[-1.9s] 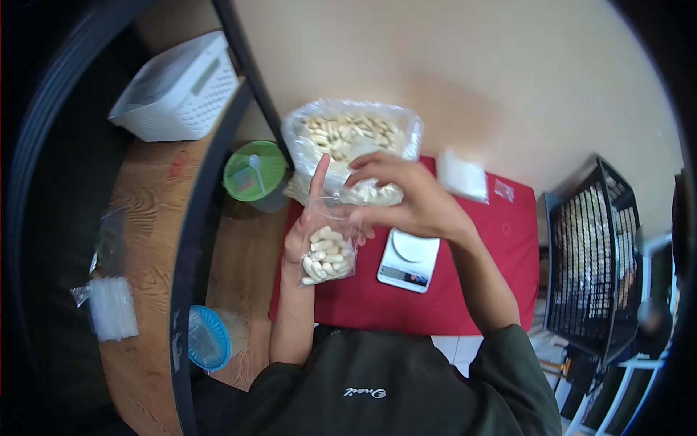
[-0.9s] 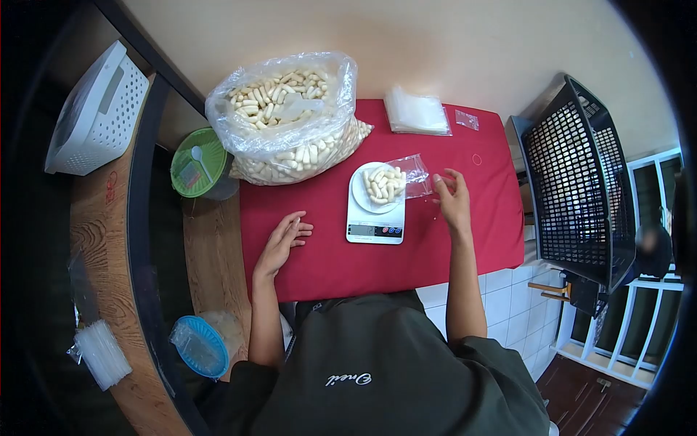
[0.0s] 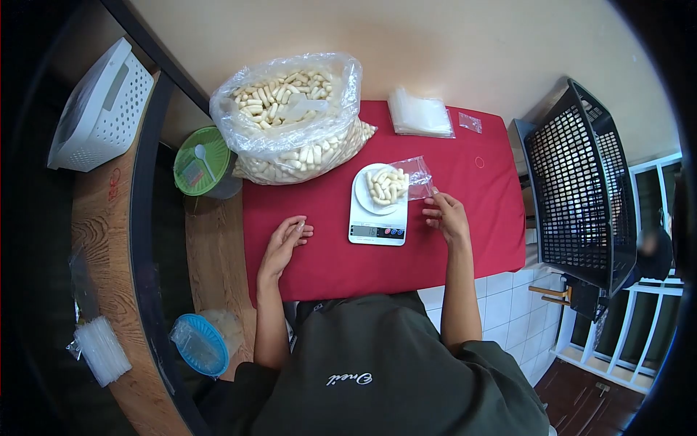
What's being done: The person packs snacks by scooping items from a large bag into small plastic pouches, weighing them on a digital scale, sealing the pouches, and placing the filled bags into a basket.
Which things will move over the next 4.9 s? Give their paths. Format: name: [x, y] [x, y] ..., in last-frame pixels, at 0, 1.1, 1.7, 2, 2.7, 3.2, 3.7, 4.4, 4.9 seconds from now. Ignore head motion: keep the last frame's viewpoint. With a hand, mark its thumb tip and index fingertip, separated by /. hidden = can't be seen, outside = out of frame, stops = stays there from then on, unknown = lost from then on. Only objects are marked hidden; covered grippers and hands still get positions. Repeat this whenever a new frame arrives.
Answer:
small clear zip pouch of snacks: [396, 183] [394, 208] [418, 222] [435, 254] [530, 216] [624, 278] [620, 183] [585, 109] hidden
right hand: [435, 189]/[429, 195] [433, 209]/[428, 209] [452, 235]/[453, 228] [461, 241]/[462, 236] [571, 291]/[571, 290] [629, 290]/[635, 278] [640, 187]/[637, 182] [609, 114]/[604, 108] [626, 128]/[627, 129]

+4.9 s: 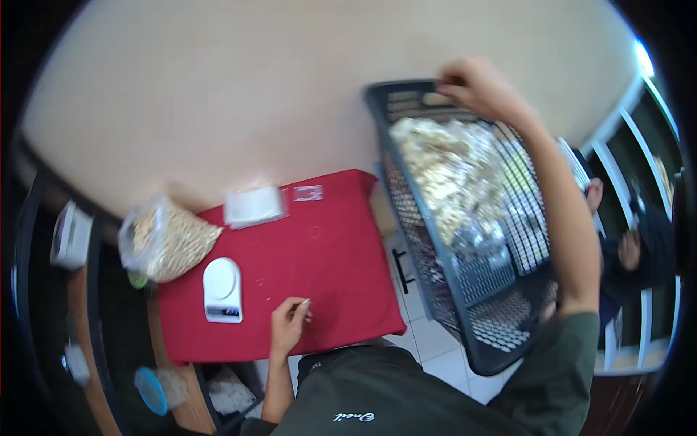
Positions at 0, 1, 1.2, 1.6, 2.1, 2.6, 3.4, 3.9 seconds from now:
small clear zip pouch: hidden [234, 208] [235, 208] [236, 204] [238, 208] [181, 269] [222, 299] [273, 274]
left hand: [307, 300]/[310, 300] [184, 321]/[185, 326] [169, 321]/[169, 327] [169, 320]/[168, 323] [168, 314]/[168, 316] [166, 272]/[168, 257] [227, 289]/[233, 283] [266, 294]/[269, 282]
right hand: [441, 86]/[449, 86] [236, 228]/[235, 199] [237, 223]/[236, 197] [239, 215]/[243, 202] [241, 214]/[248, 212] [197, 268]/[198, 270] [240, 298]/[244, 292] [282, 289]/[279, 287]

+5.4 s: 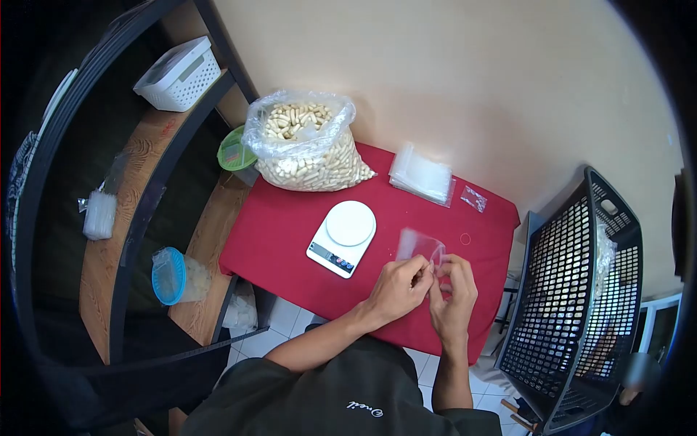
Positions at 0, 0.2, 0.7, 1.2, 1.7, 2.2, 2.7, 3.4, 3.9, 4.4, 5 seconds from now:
small clear zip pouch: [420, 251] [425, 245] [306, 243] [270, 214] [245, 194] [229, 180] [234, 179] [235, 178] [238, 178] [221, 168] [254, 112]
translucent plastic scoop: [307, 132] [307, 132] [307, 132] [307, 132] [307, 132] [306, 124] [307, 111] [301, 124] [299, 131] [303, 126] [300, 97]
left hand: [431, 270]/[427, 273] [434, 295]/[431, 291] [284, 211]/[281, 225] [276, 239]/[284, 186] [250, 214]/[255, 173] [229, 170]/[238, 154] [233, 167]/[245, 150] [233, 168]/[244, 152] [235, 167]/[248, 151] [222, 161]/[228, 144] [264, 122]/[253, 85]
right hand: [439, 271]/[441, 268] [440, 281]/[434, 268] [319, 266]/[326, 240] [269, 218]/[290, 213] [275, 142]/[283, 143] [319, 117]/[320, 116] [309, 116]/[319, 118] [295, 119]/[309, 120] [289, 128]/[307, 132] [298, 122]/[311, 123] [309, 85]/[321, 93]

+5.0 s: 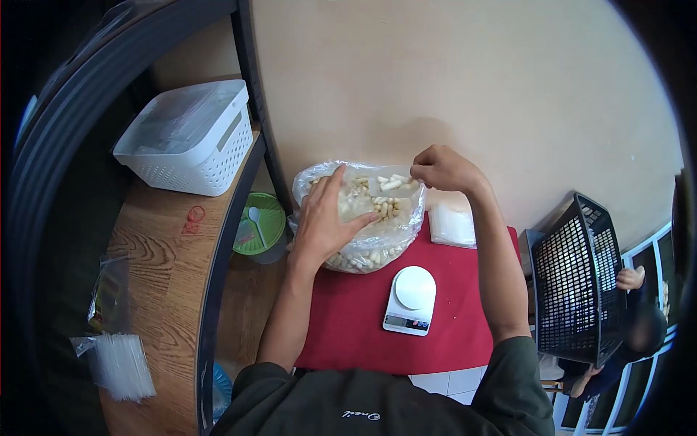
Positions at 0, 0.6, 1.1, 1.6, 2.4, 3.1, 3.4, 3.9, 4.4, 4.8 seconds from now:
small clear zip pouch: [351, 203] [359, 199] [295, 244] [306, 257] [308, 222] [304, 234] [304, 260] [313, 261] [306, 229] [327, 222]
translucent plastic scoop: [390, 181] [376, 173] [382, 194] [353, 196] [368, 189] [364, 177] [364, 195] [354, 203] [372, 187] [348, 188]
left hand: [369, 215]/[340, 165] [382, 209]/[348, 157] [296, 223]/[274, 191] [283, 234]/[287, 217] [333, 223]/[296, 181] [326, 230]/[282, 193] [308, 245]/[284, 220] [313, 250]/[289, 222] [335, 235]/[289, 188] [355, 228]/[311, 177]
right hand: [415, 172]/[417, 178] [391, 167]/[400, 165] [391, 191]/[401, 188] [357, 190]/[363, 189] [384, 182]/[390, 188] [378, 173]/[387, 172] [372, 191]/[378, 189] [368, 197]/[368, 191] [393, 176]/[398, 179] [372, 187]/[384, 186]

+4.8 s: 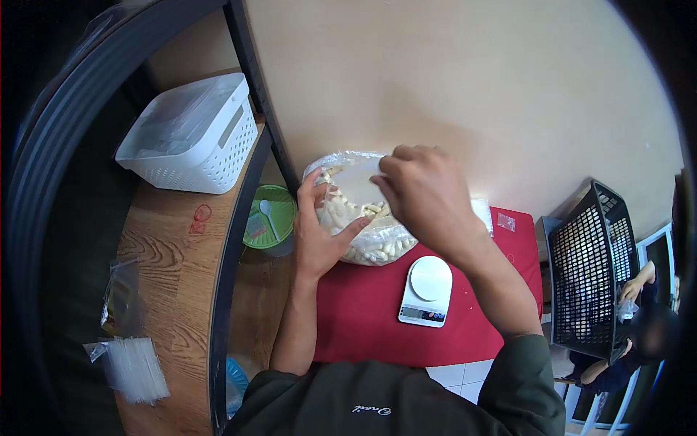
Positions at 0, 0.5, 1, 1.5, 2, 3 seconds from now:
small clear zip pouch: [339, 214] [310, 250] [370, 310] [448, 277] [433, 276] [433, 276]
translucent plastic scoop: [358, 180] [388, 202] [382, 197] [382, 197] [382, 197] [370, 194]
left hand: [367, 221]/[319, 170] [264, 232]/[289, 192] [363, 281]/[397, 244] [368, 300]/[373, 285] [365, 300]/[367, 287] [332, 215]/[319, 201]
right hand: [383, 179]/[396, 177] [403, 202]/[410, 199] [395, 301]/[397, 287] [474, 274]/[470, 279] [489, 280]/[490, 279] [388, 188]/[385, 186]

